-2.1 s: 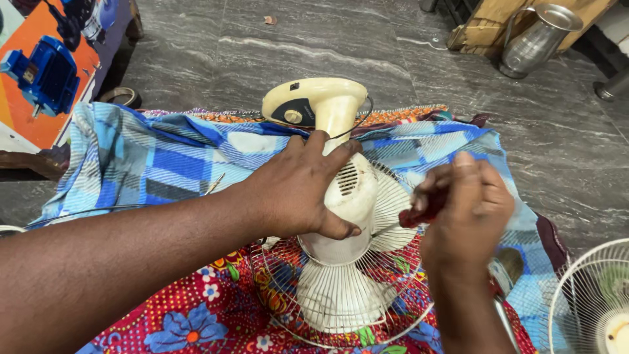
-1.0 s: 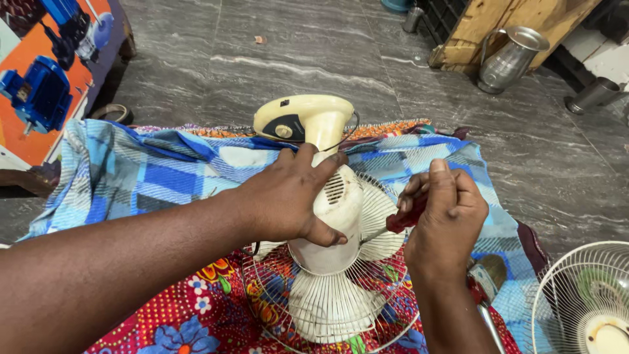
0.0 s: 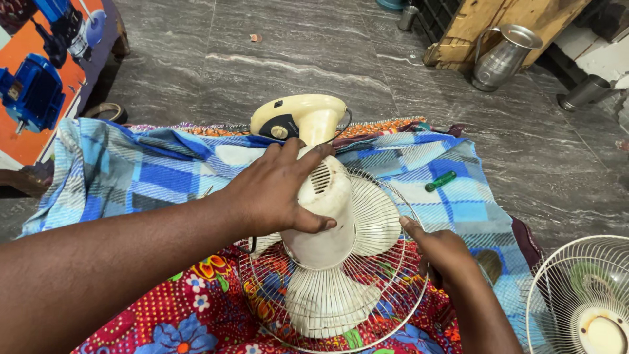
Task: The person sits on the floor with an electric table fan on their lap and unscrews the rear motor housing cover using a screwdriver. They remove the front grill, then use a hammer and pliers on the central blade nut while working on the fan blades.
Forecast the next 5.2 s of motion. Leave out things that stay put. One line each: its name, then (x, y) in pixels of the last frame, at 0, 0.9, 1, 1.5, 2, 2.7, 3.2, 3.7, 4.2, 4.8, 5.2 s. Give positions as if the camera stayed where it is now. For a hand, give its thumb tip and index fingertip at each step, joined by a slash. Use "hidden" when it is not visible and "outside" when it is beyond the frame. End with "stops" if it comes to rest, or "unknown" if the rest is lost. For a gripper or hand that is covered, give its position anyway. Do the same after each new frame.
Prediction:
cream table fan: (322, 231) (330, 230) (329, 231) (335, 233) (332, 233) (333, 230) (336, 233) (336, 233) (334, 230) (331, 233) (329, 232)
red-handled screwdriver: hidden hidden hidden (467, 254) (361, 256) (356, 261) (327, 275) (333, 293) (357, 281) (392, 264) (380, 239)
left hand: (328, 232)/(327, 142) (345, 234)/(336, 149) (349, 235)/(343, 143) (367, 235)/(355, 150) (352, 237)/(347, 150) (328, 244)/(369, 157) (351, 245)/(370, 164) (358, 243)/(368, 161) (353, 244)/(366, 163) (346, 243)/(361, 160) (332, 248)/(357, 163)
right hand: (407, 224)/(425, 263) (407, 224)/(427, 259) (409, 224)/(426, 259) (480, 208)/(482, 203) (381, 226)/(377, 231) (372, 267)/(377, 261) (325, 296)/(329, 278) (332, 326)/(345, 316) (316, 280)/(323, 275) (454, 294)/(467, 300) (402, 256)/(400, 272)

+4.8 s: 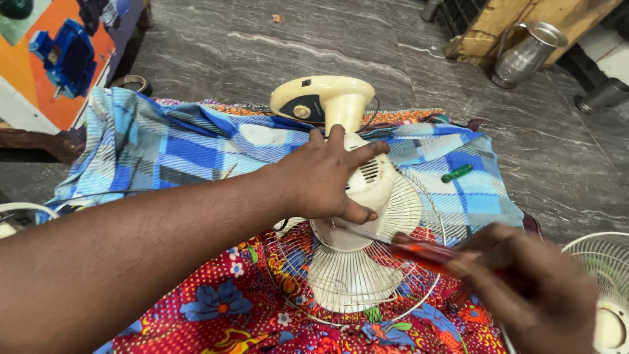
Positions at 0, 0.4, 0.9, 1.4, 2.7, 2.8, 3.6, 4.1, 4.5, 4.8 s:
cream table fan: (351, 214) (349, 214) (348, 214) (348, 215) (343, 211) (343, 212) (345, 211) (345, 209) (347, 195) (364, 202)
red-handled screwdriver: (408, 248) (392, 226) (523, 161) (451, 186) (429, 211) (385, 221) (396, 195) (444, 247) (457, 203) (462, 204)
left hand: (365, 225)/(384, 147) (352, 229)/(379, 149) (340, 232)/(373, 149) (340, 232)/(374, 150) (343, 219)/(342, 123) (342, 220)/(339, 124) (358, 213)/(321, 110) (358, 210)/(341, 123) (369, 168)/(331, 99) (404, 197)/(366, 119)
right hand: (468, 278)/(479, 284) (414, 243)/(410, 258) (509, 184)/(496, 200) (455, 212)/(447, 222) (413, 238)/(419, 232) (389, 245)/(388, 234) (411, 232)/(420, 200) (435, 257)/(442, 262) (446, 210)/(451, 216) (453, 205)/(450, 218)

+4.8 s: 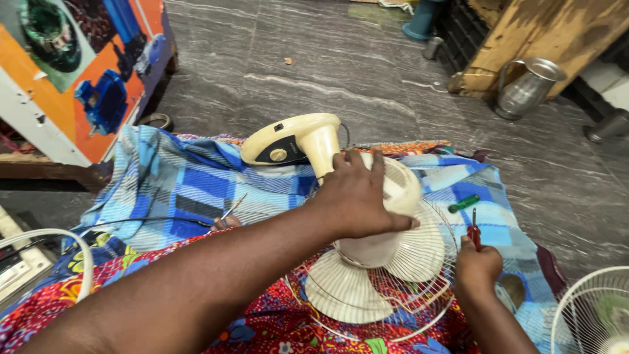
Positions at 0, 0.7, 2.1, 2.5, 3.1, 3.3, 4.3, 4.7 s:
cream table fan: (371, 231) (373, 235) (374, 238) (373, 244) (376, 237) (376, 234) (385, 231) (394, 230)
red-handled screwdriver: (474, 234) (506, 157) (357, 92) (330, 130) (385, 135) (382, 157) (405, 119) (410, 123)
left hand: (408, 227)/(370, 150) (378, 242)/(388, 158) (382, 237)/(360, 173) (379, 243)/(358, 185) (377, 232)/(359, 174) (354, 214)/(336, 173) (348, 227)/(342, 206) (355, 223)/(351, 211)
right hand: (464, 236)/(462, 249) (502, 195)/(514, 178) (343, 145)/(342, 137) (338, 177)/(335, 179) (400, 165)/(411, 146) (397, 179)/(407, 150) (429, 101)/(436, 74) (392, 134)/(385, 112)

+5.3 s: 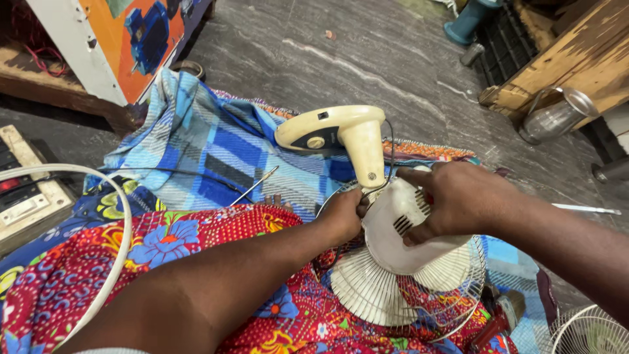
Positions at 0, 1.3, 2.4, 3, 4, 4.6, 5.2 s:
red-handled screwdriver: (555, 206) (500, 207) (488, 205) (474, 207) (486, 211) (548, 154) (509, 173)
left hand: (361, 207)/(369, 206) (384, 197)/(390, 196) (352, 195)/(361, 232) (347, 194)/(362, 228) (389, 183)/(379, 185) (384, 186)/(373, 181) (383, 182)/(376, 172)
right hand: (414, 245)/(404, 173) (391, 251)/(380, 181) (384, 247)/(375, 178) (379, 242)/(369, 180) (383, 229)/(388, 160) (549, 58)/(557, 69) (525, 106)/(531, 125)

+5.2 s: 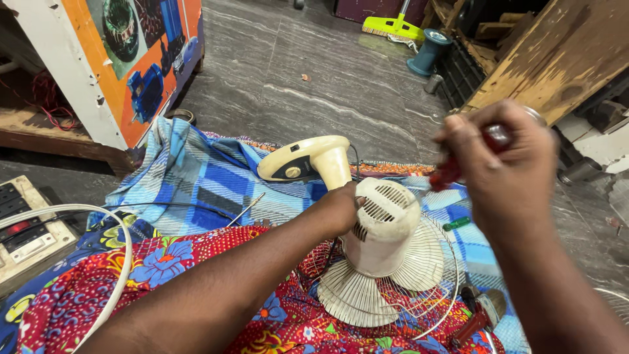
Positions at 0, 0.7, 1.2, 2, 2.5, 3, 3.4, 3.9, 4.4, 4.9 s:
cream table fan: (375, 244) (368, 239) stops
red-handled screwdriver: (449, 172) (402, 229) (398, 252) (440, 331) outside outside hidden hidden hidden (435, 266)
left hand: (363, 199)/(357, 191) (354, 206)/(359, 175) (346, 225)/(355, 183) (339, 210)/(364, 185) (335, 216)/(361, 188) (344, 211)/(364, 187) (382, 228)/(364, 188) (384, 202)/(362, 148) (367, 232)/(368, 169) (339, 248)/(334, 201)
right hand: (451, 117)/(458, 132) (380, 236)/(383, 196) (381, 254)/(394, 202) (388, 269)/(388, 202) (412, 290)/(440, 285) (396, 298)/(421, 298) (392, 301)/(423, 296) (391, 312)/(438, 303) (397, 313)/(442, 301) (406, 268)/(429, 249)

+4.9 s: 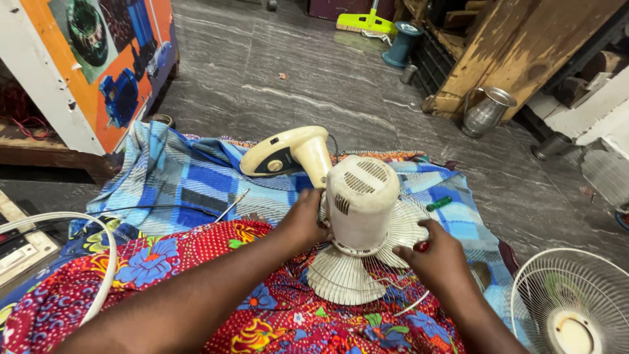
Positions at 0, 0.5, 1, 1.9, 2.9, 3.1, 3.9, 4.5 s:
cream table fan: (356, 222) (357, 221) (344, 211) (332, 215) (325, 211) (329, 215) (327, 209) (332, 176)
red-handled screwdriver: (423, 246) (438, 274) (456, 307) (438, 301) (441, 308) (442, 306) (443, 282) hidden
left hand: (329, 238)/(321, 192) (329, 310)/(312, 233) (334, 302)/(362, 248) (290, 217)/(290, 159) (267, 149)/(266, 135) (287, 206)/(271, 136) (291, 226)/(263, 146) (297, 248)/(280, 215)
right hand: (395, 250)/(417, 230) (413, 267)/(432, 279) (435, 242)/(446, 254) (415, 247)/(426, 255) (420, 251)/(426, 258) (420, 251)/(426, 257) (413, 233)/(421, 236) (370, 126)/(381, 102)

